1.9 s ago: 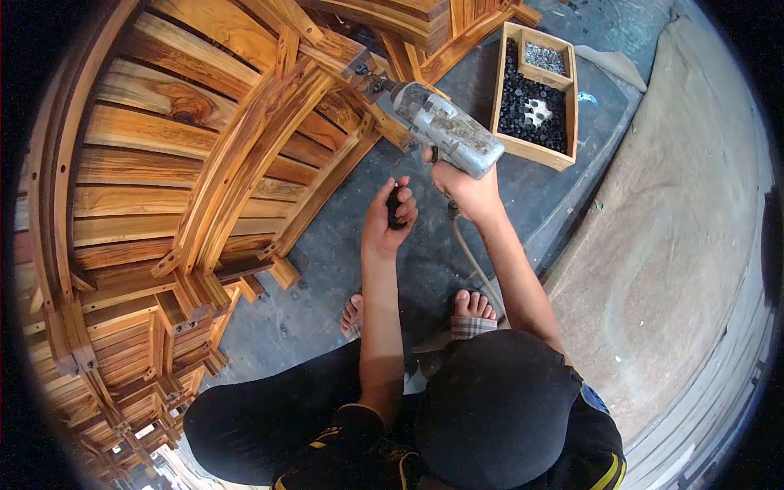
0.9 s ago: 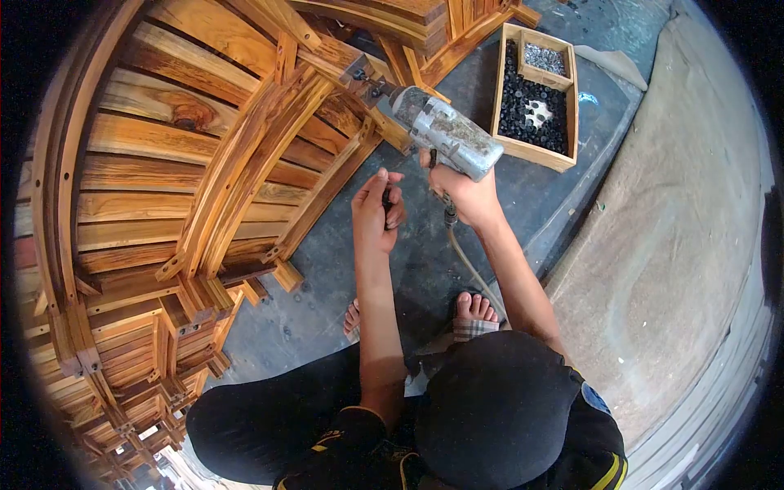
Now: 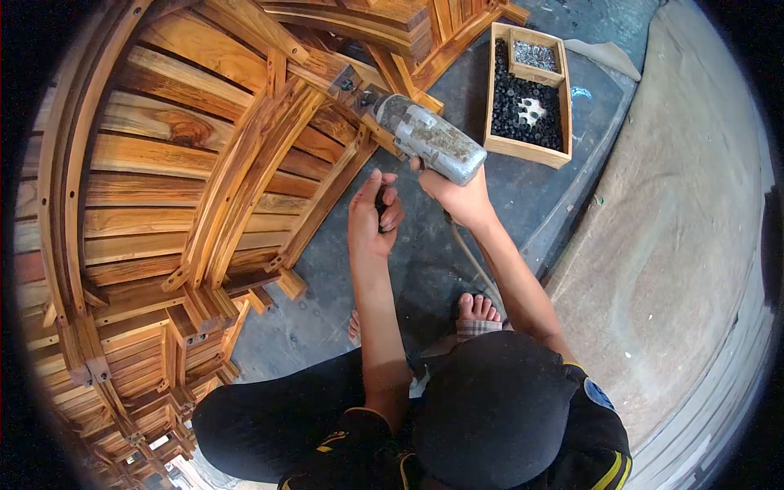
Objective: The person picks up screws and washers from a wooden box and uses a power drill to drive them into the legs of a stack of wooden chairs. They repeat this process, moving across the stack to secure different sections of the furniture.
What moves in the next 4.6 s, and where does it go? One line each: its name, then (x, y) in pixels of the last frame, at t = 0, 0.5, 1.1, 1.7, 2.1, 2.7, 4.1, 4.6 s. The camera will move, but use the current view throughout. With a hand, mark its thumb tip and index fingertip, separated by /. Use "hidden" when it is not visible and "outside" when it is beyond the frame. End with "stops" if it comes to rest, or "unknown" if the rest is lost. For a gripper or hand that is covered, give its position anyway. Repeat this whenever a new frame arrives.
silver pneumatic drill: (430, 140) (431, 157) (441, 194) (470, 194) (485, 208) (480, 215) (459, 223) (488, 141)
handful of black washers: (381, 202) (353, 192) (330, 163) (343, 193) (347, 200) (342, 202) (329, 212) (308, 126)
left hand: (372, 172)/(389, 180) (340, 158)/(362, 164) (319, 117)/(342, 131) (336, 138)/(368, 126) (329, 175)/(351, 167) (326, 171)/(344, 174) (316, 169)/(339, 176) (285, 58)/(321, 68)
right hand: (423, 171)/(420, 160) (431, 189)/(423, 173) (436, 227)/(434, 212) (444, 224)/(445, 212) (460, 247)/(452, 223) (451, 250)/(445, 232) (440, 251)/(436, 237) (474, 195)/(454, 170)

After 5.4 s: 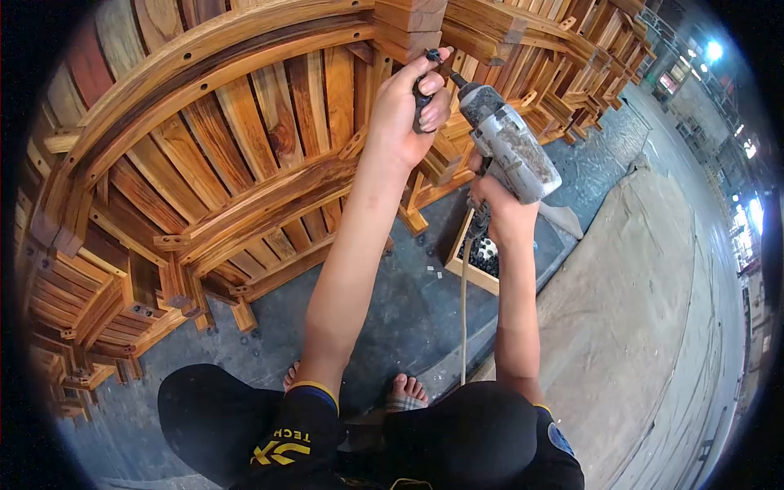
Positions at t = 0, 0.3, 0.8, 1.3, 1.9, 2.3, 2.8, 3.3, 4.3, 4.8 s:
silver pneumatic drill: (510, 145) (514, 142) (513, 143) (526, 133) (524, 132) stops
handful of black washers: (420, 103) (419, 102) (419, 105) (409, 203) (420, 283) (379, 289) stops
left hand: (424, 59)/(448, 55) (425, 59)/(449, 54) (424, 61)/(447, 59) (404, 172)/(418, 171) (417, 273)/(419, 268) (374, 273)/(378, 268) (362, 268)/(374, 261) (376, 273)/(380, 267) (366, 262)/(373, 261) (374, 266)/(381, 263)
right hand: (483, 181)/(480, 158) (486, 177)/(484, 157) (484, 185)/(486, 148) (496, 178)/(495, 140) (488, 191)/(492, 148) (490, 186)/(494, 146) (493, 185)/(497, 146) (492, 181)/(492, 143) stops

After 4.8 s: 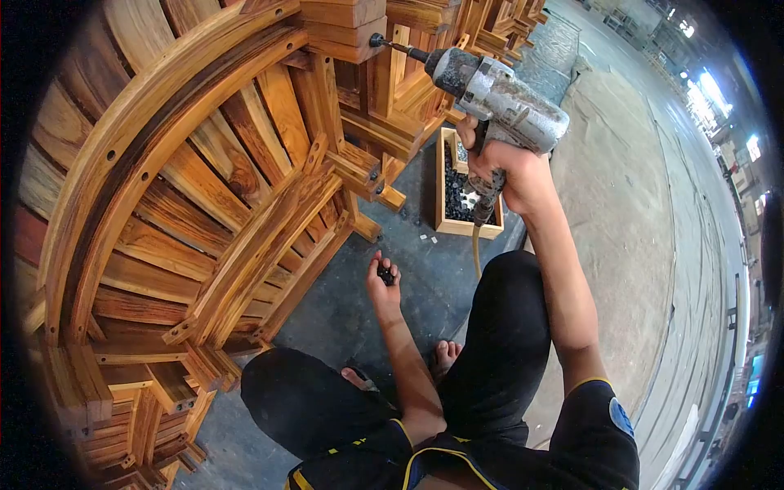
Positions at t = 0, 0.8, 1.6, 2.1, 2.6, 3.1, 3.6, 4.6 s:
silver pneumatic drill: (499, 103) (496, 104) (500, 109) (540, 128) (548, 123) (538, 127) (548, 126) (568, 121)
handful of black washers: (386, 274) (391, 278) (392, 279) (444, 160) (424, 62) (426, 69) (438, 67) (436, 94)
left hand: (374, 259)/(379, 253) (377, 260)/(386, 255) (382, 258)/(394, 257) (442, 102)/(461, 115) (438, 6)/(455, 29) (443, 18)/(461, 41) (447, 20)/(468, 40) (447, 48)/(474, 68)
right hand: (482, 157)/(473, 128) (482, 163)/(473, 129) (485, 163)/(476, 138) (518, 174)/(520, 144) (526, 160)/(530, 136) (522, 177)/(519, 141) (526, 176)/(525, 136) (540, 170)/(536, 132)

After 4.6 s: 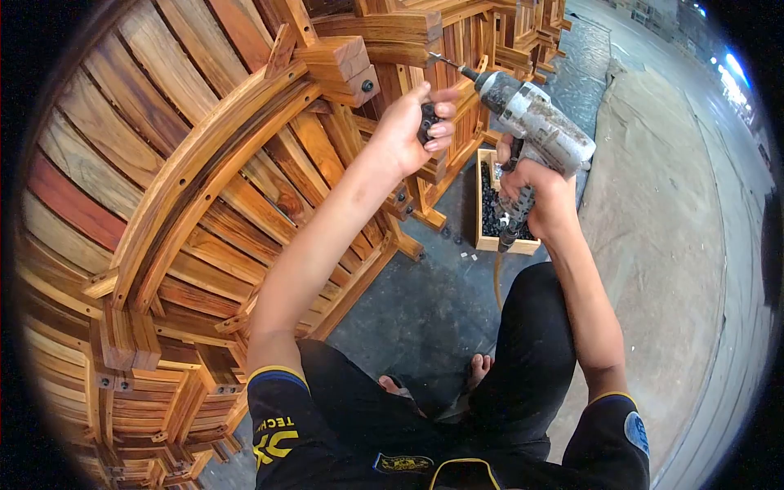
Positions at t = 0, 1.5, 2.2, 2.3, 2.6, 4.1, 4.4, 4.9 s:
silver pneumatic drill: (538, 124) (528, 136) (525, 137) (526, 138) (527, 138) stops
handful of black washers: (428, 122) (416, 108) (422, 108) (419, 108) (416, 108) (424, 121) stops
left hand: (429, 81)/(456, 94) (414, 62)/(429, 80) (418, 63)/(438, 75) (418, 64)/(435, 76) (422, 67)/(436, 77) (435, 98)/(448, 99) (436, 108)/(454, 108) (438, 89)/(447, 97)

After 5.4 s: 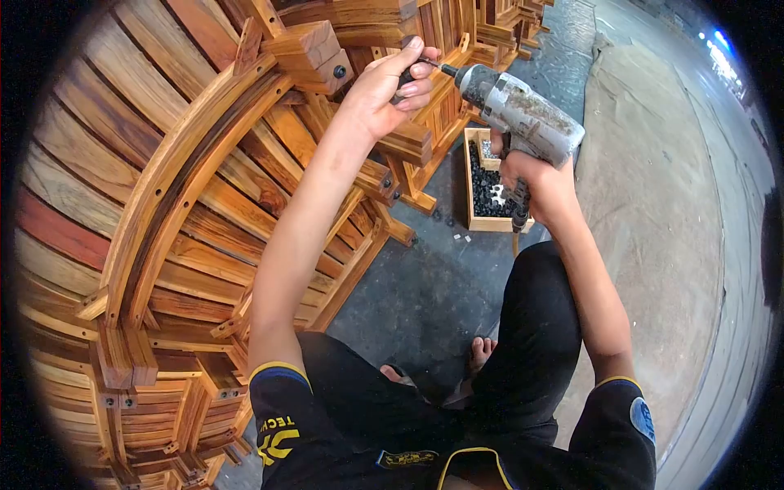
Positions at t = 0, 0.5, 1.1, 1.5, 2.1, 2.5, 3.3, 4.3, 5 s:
silver pneumatic drill: (521, 114) (518, 123) (532, 116) (528, 118) (516, 123) (512, 123) (480, 128) (455, 98) (457, 96)
handful of black washers: (403, 82) (409, 63) (416, 96) (406, 89) (395, 74) (399, 74) (361, 93) (333, 101) (336, 100)
black round washer: hidden hidden hidden (411, 78) (400, 40) (409, 42) (371, 55) (331, 48) (337, 48)
left hand: (414, 40)/(431, 55) (418, 12)/(451, 28) (419, 74)/(436, 78) (411, 66)/(427, 70) (390, 26)/(410, 41) (397, 22)/(421, 33) (359, 40)/(378, 43) (324, 51)/(349, 43) (330, 50)/(344, 44)
right hand: (506, 165)/(500, 125) (495, 158)/(502, 125) (505, 158)/(508, 126) (503, 160)/(506, 128) (497, 164)/(498, 141) (497, 163)/(495, 143) (462, 168)/(464, 138) (440, 150)/(429, 117) (446, 153)/(429, 114)

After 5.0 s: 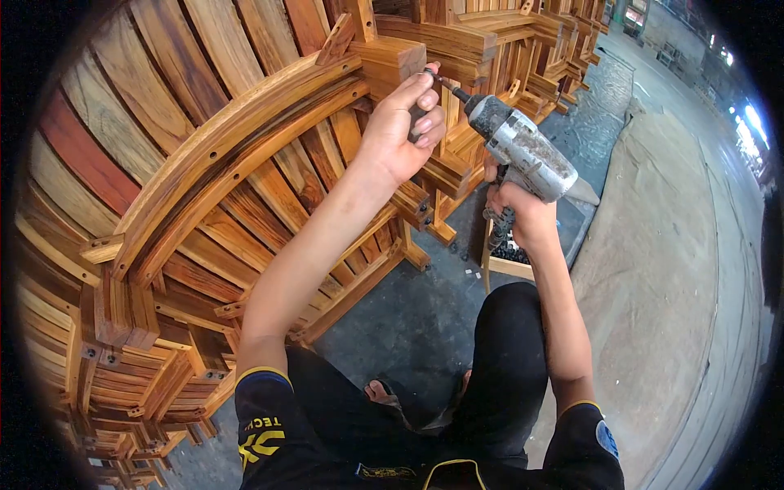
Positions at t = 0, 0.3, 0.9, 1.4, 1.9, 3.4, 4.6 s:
silver pneumatic drill: (522, 148) (522, 151) (521, 156) (518, 153) (516, 150) (538, 107) (530, 115)
handful of black washers: (416, 121) (416, 118) (416, 121) (426, 114) hidden (406, 324) (397, 328)
left hand: (425, 74)/(437, 72) (422, 71)/(439, 72) (421, 75)/(442, 77) (427, 81)/(446, 77) (430, 85)/(444, 75) (414, 309)/(427, 310) (411, 315)/(425, 317)
right hand: (501, 196)/(494, 157) (502, 198)/(493, 159) (501, 199)/(497, 166) (497, 190)/(493, 173) (497, 189)/(494, 168) (531, 169)/(519, 137) (523, 169)/(513, 145)

